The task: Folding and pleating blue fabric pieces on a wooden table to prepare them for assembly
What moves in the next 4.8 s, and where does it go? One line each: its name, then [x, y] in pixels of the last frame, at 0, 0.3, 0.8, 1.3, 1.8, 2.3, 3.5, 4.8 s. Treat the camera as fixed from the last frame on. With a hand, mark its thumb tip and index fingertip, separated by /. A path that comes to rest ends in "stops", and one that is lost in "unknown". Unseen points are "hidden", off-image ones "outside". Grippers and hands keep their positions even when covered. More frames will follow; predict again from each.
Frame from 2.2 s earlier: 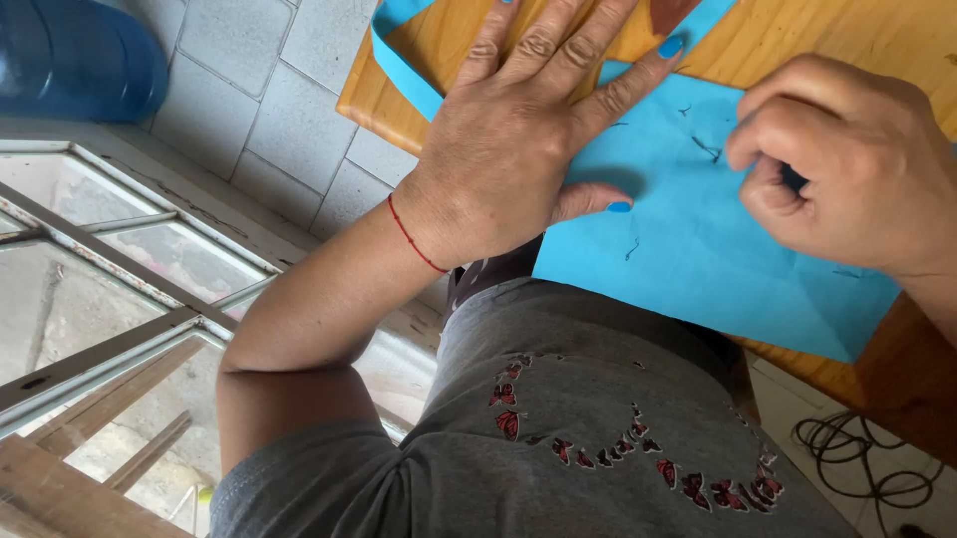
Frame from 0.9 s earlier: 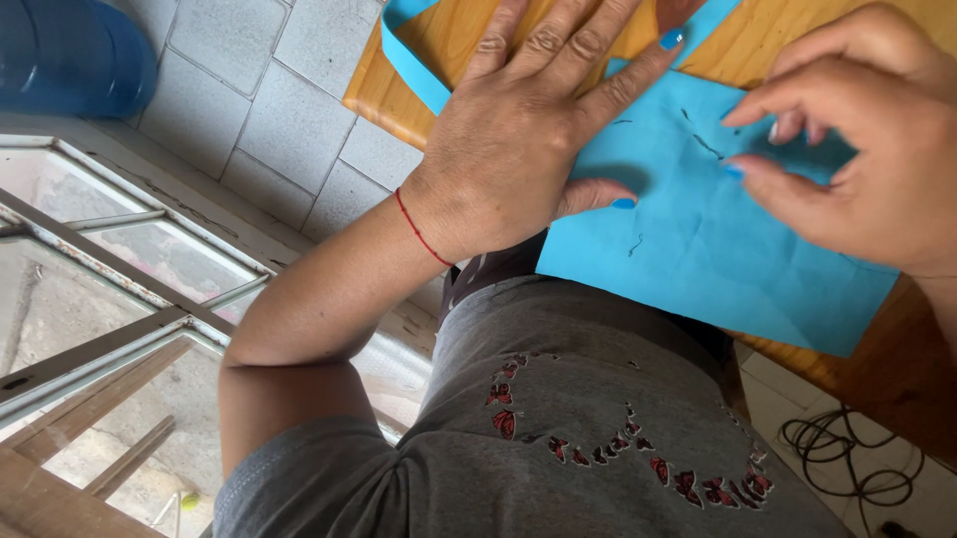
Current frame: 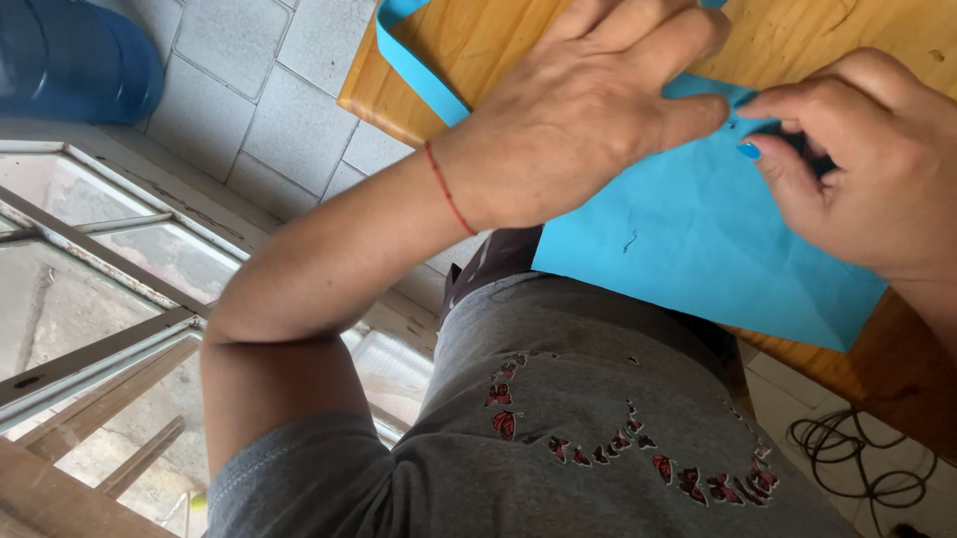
light blue rectangular fabric piece: [715, 209] [715, 209] [715, 209] [715, 209] [715, 209] [715, 209] [878, 163] [852, 206]
left hand: [695, 130]/[705, 121] [631, 157]/[686, 107] [721, 100]/[664, 110] [676, 65]/[666, 68] [580, 80]/[543, 111] [628, 114]/[681, 20] [776, 232]/[804, 219] [730, 229]/[755, 212]
right hand: [764, 126]/[751, 111] [763, 125]/[754, 112] [761, 121]/[752, 110] [758, 125]/[752, 113] [753, 129]/[753, 112] [807, 108]/[807, 72] [905, 299]/[896, 274] [914, 333]/[915, 287]

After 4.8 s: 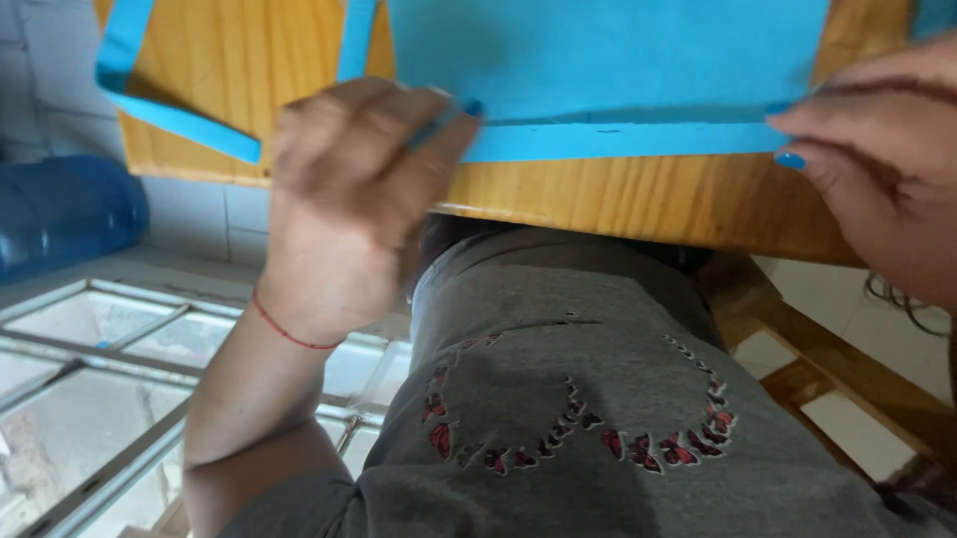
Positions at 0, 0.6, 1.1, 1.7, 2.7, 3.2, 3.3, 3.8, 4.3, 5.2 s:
light blue rectangular fabric piece: [606, 52] [611, 52] [626, 57] [611, 84] [548, 113] [543, 109] [542, 110] [606, 84] [599, 91] [598, 83]
left hand: [439, 143]/[470, 112] [420, 201]/[435, 176] [477, 165]/[471, 107] [471, 208]/[478, 198] [405, 238]/[426, 222] [436, 224]/[441, 190] [417, 216]/[441, 194] [415, 226]/[432, 209] [446, 222]/[440, 206] [443, 172]/[418, 189]
right hand: [798, 153]/[779, 101] [761, 133]/[770, 77] [766, 167]/[785, 101] [778, 220]/[752, 181] unknown

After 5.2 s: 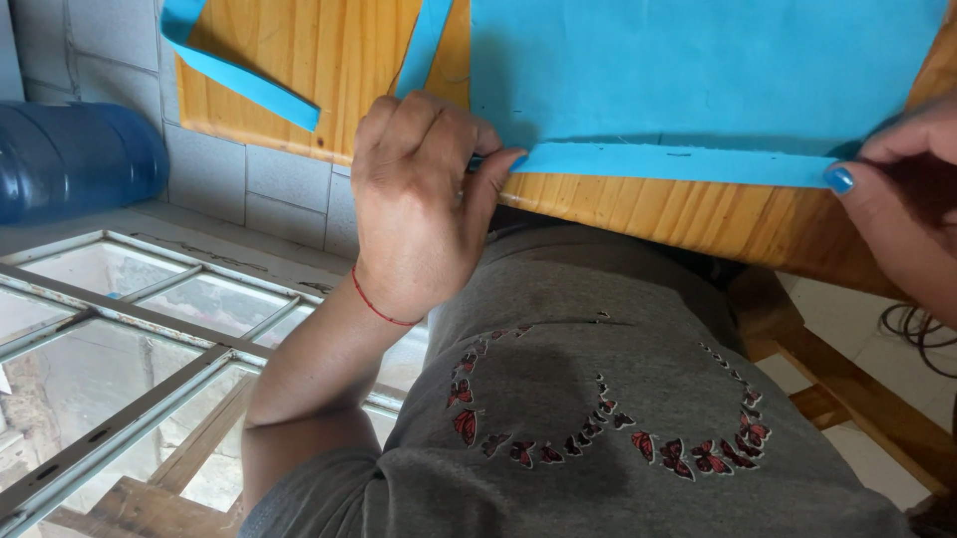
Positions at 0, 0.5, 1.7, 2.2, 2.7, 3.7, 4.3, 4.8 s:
light blue rectangular fabric piece: [691, 63] [695, 70] [709, 33] outside outside [707, 48] [691, 122] [711, 77]
left hand: [521, 140]/[490, 156] [514, 139]/[491, 154] [474, 141]/[494, 130] outside unknown
right hand: [837, 165]/[857, 162] [851, 161]/[863, 152] [935, 135]/[944, 106] outside outside outside [804, 164]/[777, 118] [838, 94]/[811, 63]

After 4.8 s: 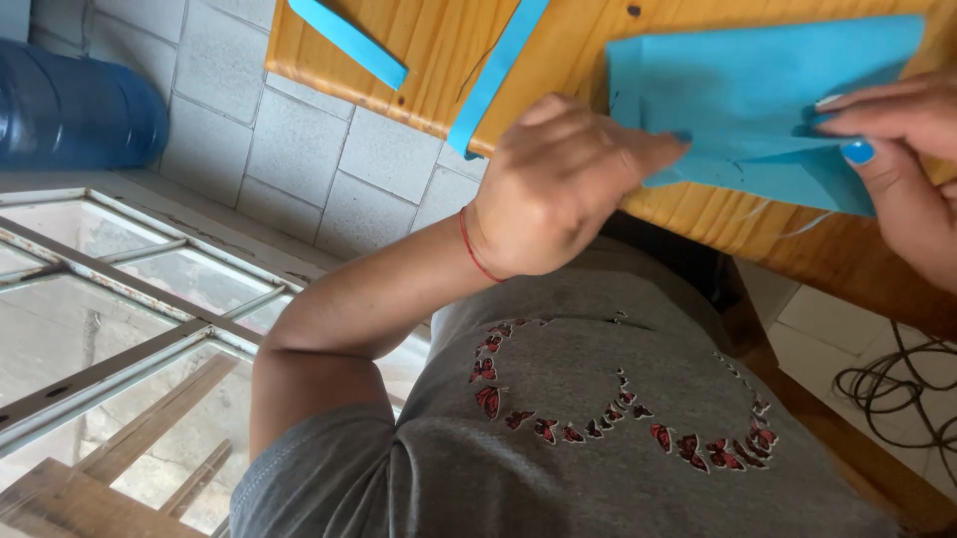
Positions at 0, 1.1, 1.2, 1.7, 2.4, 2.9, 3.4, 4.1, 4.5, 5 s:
light blue rectangular fabric piece: [763, 108] outside outside outside [784, 58] [797, 66] [785, 83] [802, 94] outside outside
left hand: [636, 154]/[674, 145] outside outside [679, 0]/outside outside outside outside [813, 62]/[763, 22] outside outside
right hand: [851, 143]/[828, 118] outside outside outside [846, 14]/outside outside [821, 9]/outside outside/[879, 13] outside outside

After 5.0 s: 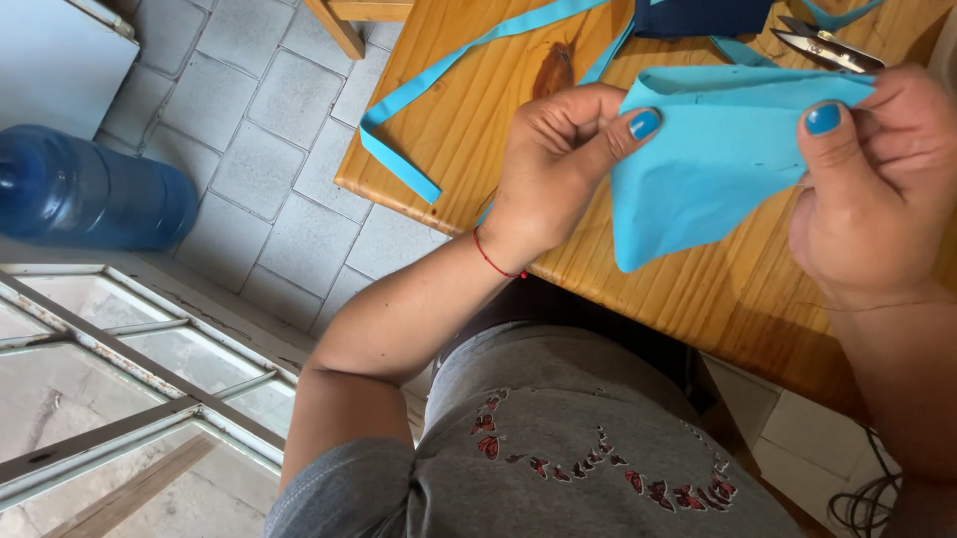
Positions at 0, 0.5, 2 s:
light blue rectangular fabric piece: [715, 157] [780, 108] [676, 167]
left hand: [647, 121]/[647, 141] [652, 89]/[680, 86] [701, 219]/[696, 236]
right hand: [825, 111]/[836, 96] [865, 128]/[826, 89] [720, 226]/[721, 239]

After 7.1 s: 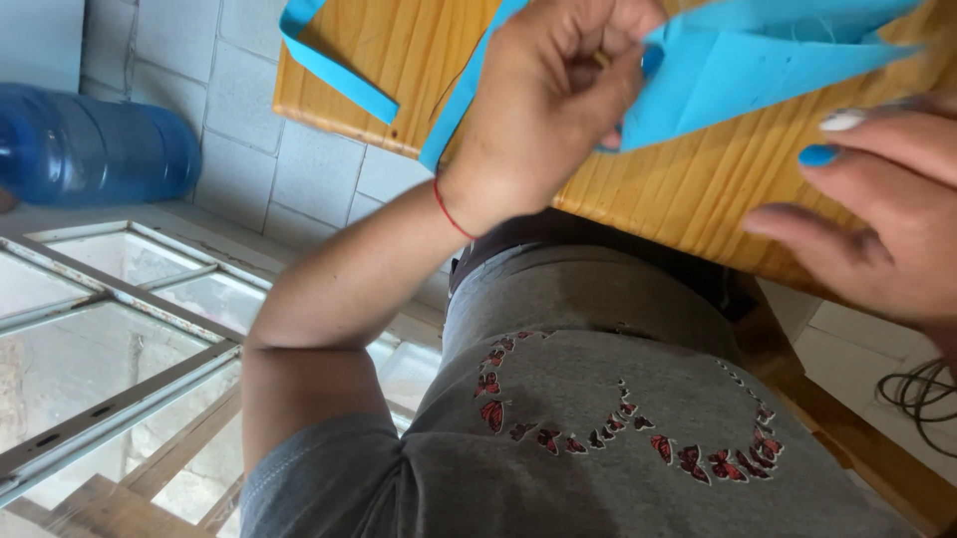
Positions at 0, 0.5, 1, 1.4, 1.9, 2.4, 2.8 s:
light blue rectangular fabric piece: [740, 67] [748, 92] [764, 23] [701, 121] [731, 83] [738, 60] [731, 60]
left hand: [648, 62]/[663, 69] [673, 113]/[711, 32] [535, 29]/outside [556, 203]/[556, 216] [569, 47]/[563, 32] [570, 10]/outside [564, 13]/outside
right hand: [756, 227]/[814, 157] [730, 141]/[754, 100] outside/[923, 11] [875, 191]/[839, 201] [887, 107]/[945, 56] [890, 66]/outside [880, 68]/outside

